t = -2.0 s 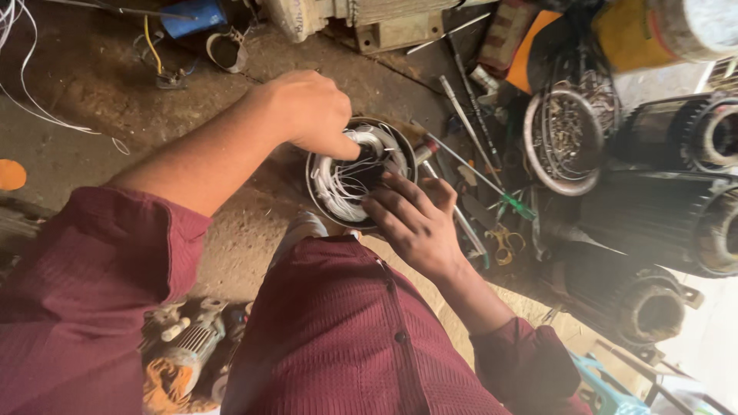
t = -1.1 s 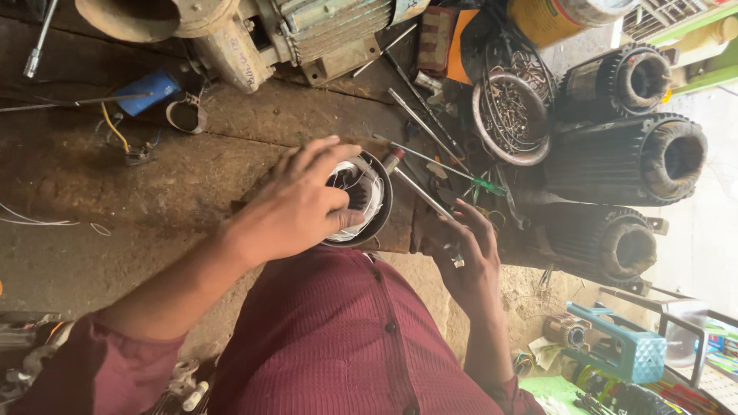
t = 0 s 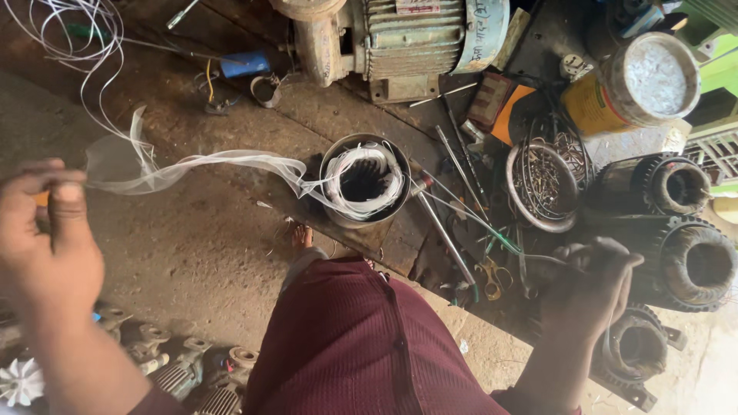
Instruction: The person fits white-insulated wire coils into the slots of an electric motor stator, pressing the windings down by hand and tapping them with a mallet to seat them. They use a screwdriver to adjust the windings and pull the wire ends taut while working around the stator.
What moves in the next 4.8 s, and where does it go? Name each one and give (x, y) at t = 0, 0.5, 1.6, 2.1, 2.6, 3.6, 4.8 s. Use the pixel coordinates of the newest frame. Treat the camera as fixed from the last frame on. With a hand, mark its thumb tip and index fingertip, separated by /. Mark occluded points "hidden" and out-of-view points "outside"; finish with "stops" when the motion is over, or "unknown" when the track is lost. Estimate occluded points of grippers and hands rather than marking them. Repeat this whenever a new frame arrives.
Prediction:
white insulated lead wire: (208, 161) (227, 151) (224, 158) (376, 92) (356, 123) (307, 67) (280, 105)
left hand: (70, 185)/(61, 192) (314, 179)/(321, 140) (242, 198)/(262, 187) (369, 148)/(371, 133) (368, 151)/(364, 135) (361, 149)/(369, 130) (323, 179)/(343, 152)
right hand: (634, 263)/(594, 252) (616, 306)/(531, 262) (514, 313)/(480, 266) (389, 177)/(397, 159) (387, 169)/(392, 147) (379, 164)/(380, 134) (408, 241)/(429, 217)

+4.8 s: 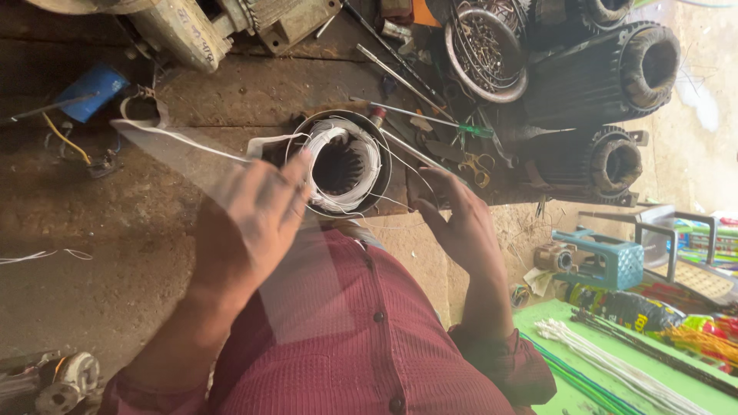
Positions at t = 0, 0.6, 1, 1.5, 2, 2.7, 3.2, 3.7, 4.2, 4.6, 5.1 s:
white insulated lead wire: (202, 145) (298, 221) (275, 233) (200, 323) (128, 242) stops
left hand: (303, 196)/(306, 156) (299, 234)/(286, 240) (225, 251)/(228, 237) outside/(77, 409) (395, 203)/(354, 182) (358, 207)/(343, 189) (328, 191)/(329, 196) (331, 192)/(327, 202) (330, 221)/(335, 199) (334, 218)/(339, 203) (335, 220)/(338, 205)
right hand: (417, 204)/(425, 169) (472, 171)/(476, 166) (448, 164)/(455, 140) (438, 206)/(429, 148) (396, 201)/(370, 174) (378, 208)/(358, 179) (370, 189)/(349, 171) (388, 209)/(369, 192) (379, 220)/(360, 192) (375, 209)/(359, 197) (379, 207)/(365, 196)

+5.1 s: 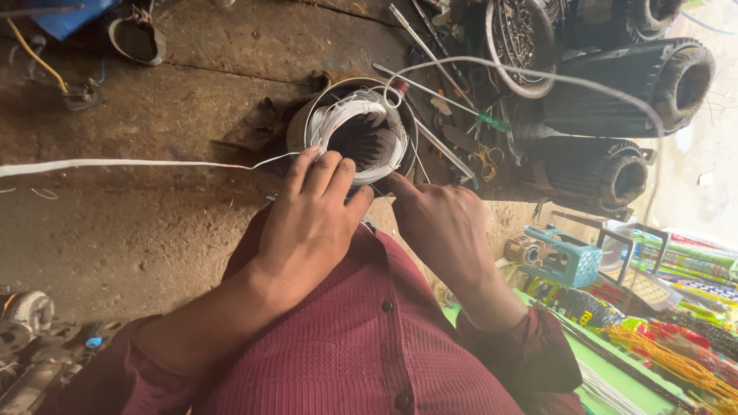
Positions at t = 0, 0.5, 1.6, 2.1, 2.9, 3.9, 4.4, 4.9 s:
white binding cord: outside outside outside outside outside (233, 250) (401, 226) (420, 182)
left hand: (356, 204)/(360, 187) (363, 210)/(369, 185) (364, 178)/(365, 176) (264, 169)/(259, 169) outside (234, 309)/(222, 295) (457, 350)/(453, 315) (376, 250)/(385, 213)
right hand: (402, 196)/(389, 181) (433, 184)/(422, 166) (408, 189)/(416, 144) (378, 216)/(370, 204) (399, 222)/(395, 208) (584, 290)/(579, 278) (469, 306)/(471, 303) (491, 211)/(491, 200)

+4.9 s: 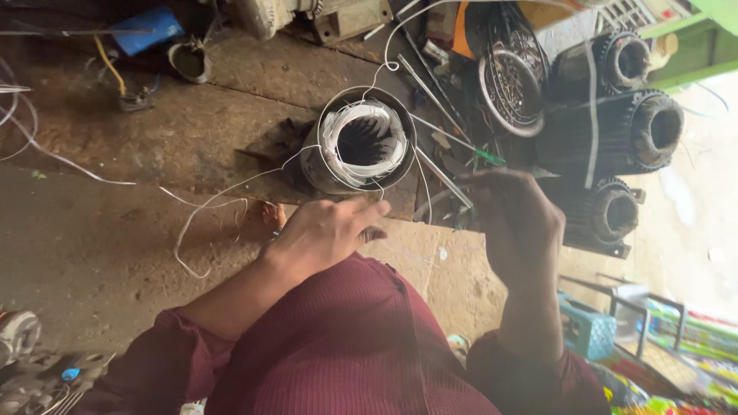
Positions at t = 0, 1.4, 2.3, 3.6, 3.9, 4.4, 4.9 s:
white binding cord: (421, 207) (321, 196) (353, 229) (443, 225) (417, 242) (429, 272) (364, 161)
left hand: (375, 238)/(385, 203) (322, 160)/(320, 161) (365, 191)/(371, 171) (432, 233)/(395, 190) (436, 254)/(396, 210) (412, 197)/(408, 194) (369, 188)/(360, 192)
right hand: (480, 190)/(480, 180) (384, 137)/(366, 119) (380, 154)/(377, 159) (413, 178)/(402, 172) (408, 180)/(393, 176) (492, 350)/(483, 345) (430, 120)/(423, 105)

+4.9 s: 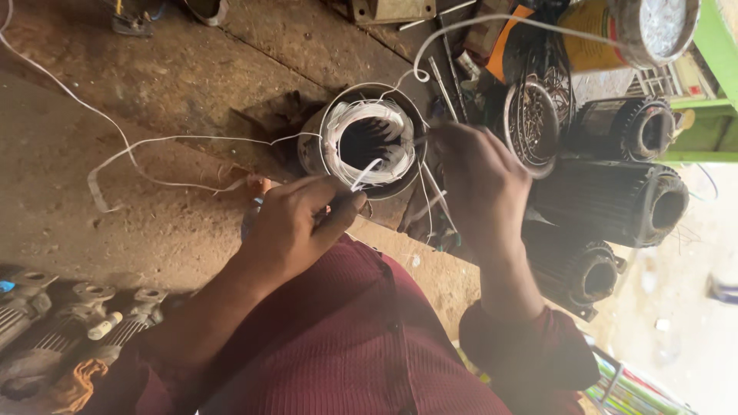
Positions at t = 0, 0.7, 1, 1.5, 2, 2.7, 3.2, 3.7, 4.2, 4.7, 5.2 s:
white binding cord: (363, 175) (357, 193) (362, 186) (371, 177) (388, 205) (434, 295) (420, 256) (409, 258) (384, 228) (387, 212) (380, 199)
left hand: (361, 201)/(350, 201) (358, 221)/(346, 207) (369, 215)/(370, 194) (394, 205)/(372, 205) (383, 228)/(372, 218) (407, 164)/(399, 160) (399, 113)/(412, 97) (384, 238)/(374, 227) (405, 293)/(394, 270) (373, 251)/(387, 237) (347, 210)/(336, 184)
right hand: (446, 146)/(444, 128) (386, 147)/(372, 148) (385, 154)/(376, 162) (389, 160)/(372, 161) (385, 242)/(379, 229) outside/(477, 398) (477, 338)/(470, 339) (473, 364)/(467, 359) (396, 251)/(384, 238) (385, 239)/(386, 230) (458, 198)/(452, 196)

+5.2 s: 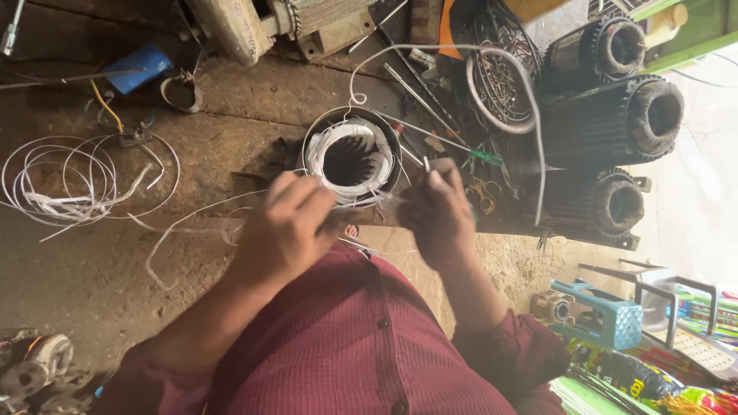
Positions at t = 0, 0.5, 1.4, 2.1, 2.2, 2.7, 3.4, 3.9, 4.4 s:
brass-handled scissors: (476, 184) (475, 186) (474, 189) (511, 215) (467, 229) (390, 218) (462, 184) hidden hidden
white binding cord: (369, 202) (303, 195) (366, 192) (374, 241) (382, 241) (375, 250) (207, 298) (462, 234) (391, 251)
left hand: (343, 220)/(324, 202) (270, 190)/(249, 193) (355, 205)/(360, 194) (364, 270)/(350, 273) (373, 268)/(357, 272) (363, 282)/(353, 292) (220, 327)/(220, 335) (451, 258)/(438, 263) (353, 121)/(336, 93)
right hand: (439, 177)/(433, 177) (469, 187)/(454, 188) (489, 207)/(488, 193) (498, 266)/(481, 251) (491, 281)/(464, 271) (450, 223)/(416, 259) (470, 223)/(466, 216) (477, 242)/(465, 229) (482, 230)/(481, 195)

